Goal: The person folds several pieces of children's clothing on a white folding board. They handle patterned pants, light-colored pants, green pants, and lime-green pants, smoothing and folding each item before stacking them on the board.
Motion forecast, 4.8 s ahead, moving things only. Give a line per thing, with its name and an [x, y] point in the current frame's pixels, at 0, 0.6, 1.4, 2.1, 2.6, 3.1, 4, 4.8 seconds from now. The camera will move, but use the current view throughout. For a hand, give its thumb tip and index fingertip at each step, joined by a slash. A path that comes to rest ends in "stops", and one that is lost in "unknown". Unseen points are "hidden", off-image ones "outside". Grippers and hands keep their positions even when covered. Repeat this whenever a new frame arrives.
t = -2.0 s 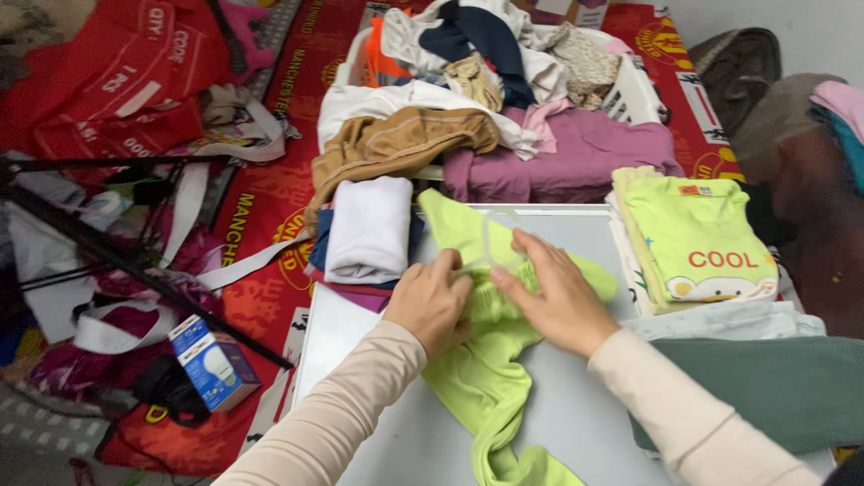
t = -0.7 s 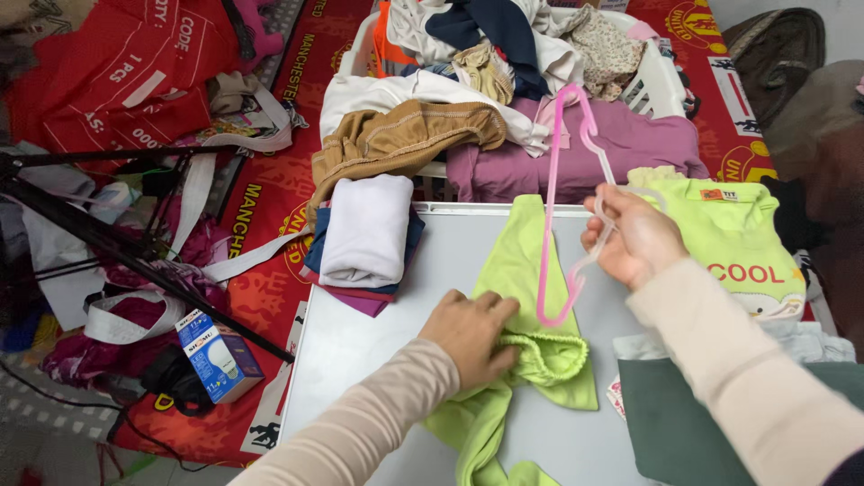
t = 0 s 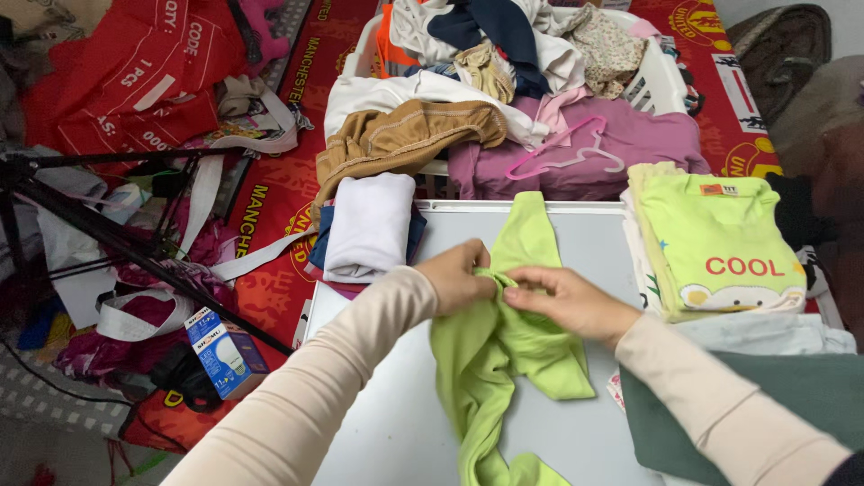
lime-green children's pants: [506, 337] [465, 315] [441, 278] [479, 283] [458, 286] [475, 275] [600, 284] [556, 310]
left hand: [493, 290]/[482, 274] [459, 248]/[451, 237] [399, 181]/[419, 195] [476, 202]/[452, 196] [456, 212]/[462, 196] [441, 249]/[444, 237] [396, 347]/[389, 351] [567, 264]/[560, 244]
right hand: [515, 296]/[502, 284] [531, 285]/[531, 274] [537, 233]/[548, 240] [495, 204]/[517, 181] [483, 227]/[477, 169] [522, 185]/[518, 174] [762, 148]/[750, 145] [585, 227]/[606, 202]

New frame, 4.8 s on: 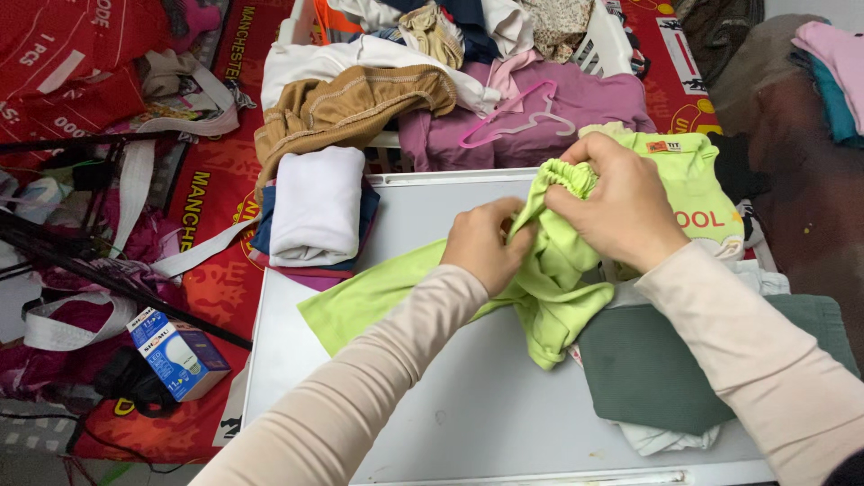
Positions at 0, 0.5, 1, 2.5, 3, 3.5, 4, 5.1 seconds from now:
lime-green children's pants: [527, 277] [521, 252] [534, 266] [510, 275] [520, 257] [459, 313] [437, 325] [463, 335]
left hand: [535, 231]/[527, 212] [478, 223]/[487, 226] [467, 293]/[458, 275] [373, 287]/[358, 281] [336, 291]/[334, 283] [254, 326]/[270, 331] [290, 346]/[258, 343] [486, 244]/[484, 236]
right hand: [550, 192]/[568, 167] [596, 177]/[603, 159] [623, 189]/[625, 169] [643, 201]/[648, 190] [685, 202]/[672, 176] [609, 218]/[592, 207] [549, 237]/[564, 212] [486, 419]/[491, 410]

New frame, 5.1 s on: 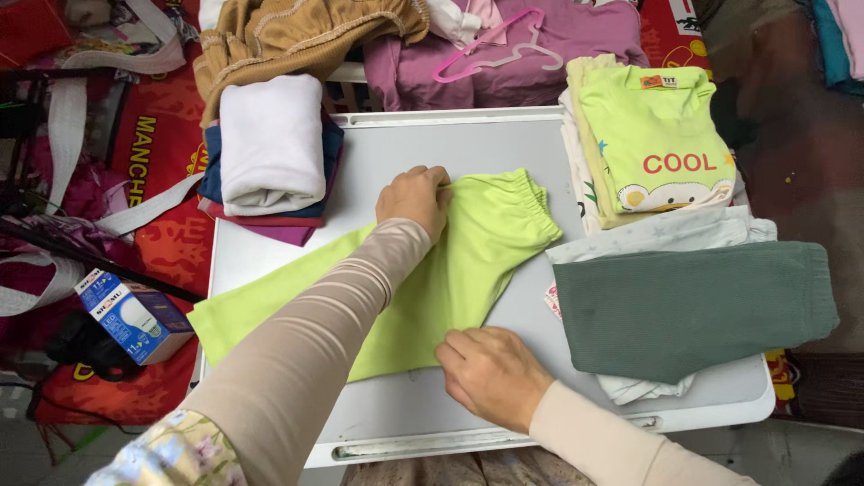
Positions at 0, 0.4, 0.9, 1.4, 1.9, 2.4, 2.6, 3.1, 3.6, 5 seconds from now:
lime-green children's pants: [425, 290] [369, 299] [386, 295] [384, 290] [358, 206] [380, 267] [373, 269] [379, 267] [393, 265] [468, 240]
left hand: [449, 196]/[447, 188] [425, 266]/[421, 250] [318, 323]/[276, 279] [257, 321]/[238, 300] [157, 289]/[150, 282] [256, 344]/[241, 351] [265, 273]/[255, 267] [363, 277]/[333, 236] [238, 306]/[220, 308] [437, 258]/[413, 213]
right hand: [448, 371]/[453, 362] [442, 298]/[436, 278] [439, 240]/[459, 190] [504, 221]/[481, 171] [528, 144]/[530, 126] [509, 202]/[507, 198] [405, 227]/[403, 193] [380, 274]/[366, 229] [443, 226]/[461, 174] [521, 216]/[555, 186]

